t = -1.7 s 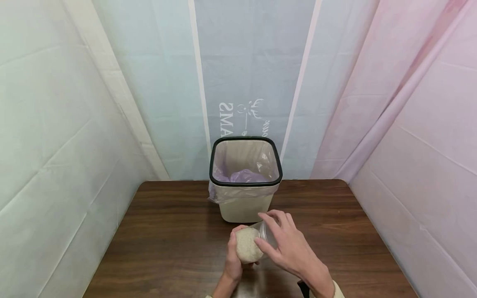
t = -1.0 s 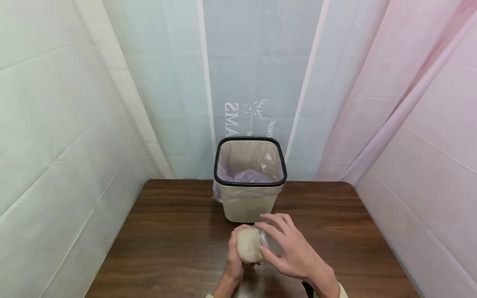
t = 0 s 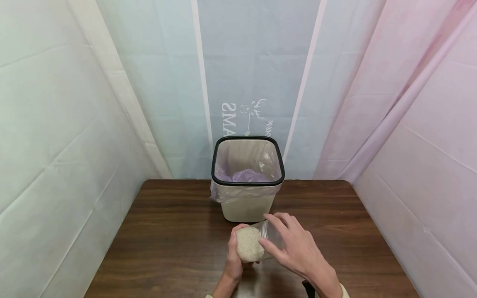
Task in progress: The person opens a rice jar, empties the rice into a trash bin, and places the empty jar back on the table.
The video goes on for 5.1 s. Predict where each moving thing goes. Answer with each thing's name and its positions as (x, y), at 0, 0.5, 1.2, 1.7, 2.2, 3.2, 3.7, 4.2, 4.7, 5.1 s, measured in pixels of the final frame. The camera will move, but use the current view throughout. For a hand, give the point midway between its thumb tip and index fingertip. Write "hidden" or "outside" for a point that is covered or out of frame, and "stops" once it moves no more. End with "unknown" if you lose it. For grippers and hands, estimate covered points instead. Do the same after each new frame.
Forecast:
right hand: (266, 231) (265, 233) (265, 231) (262, 234) (260, 238) (262, 233) (261, 234) (260, 239) (262, 231) (261, 231)

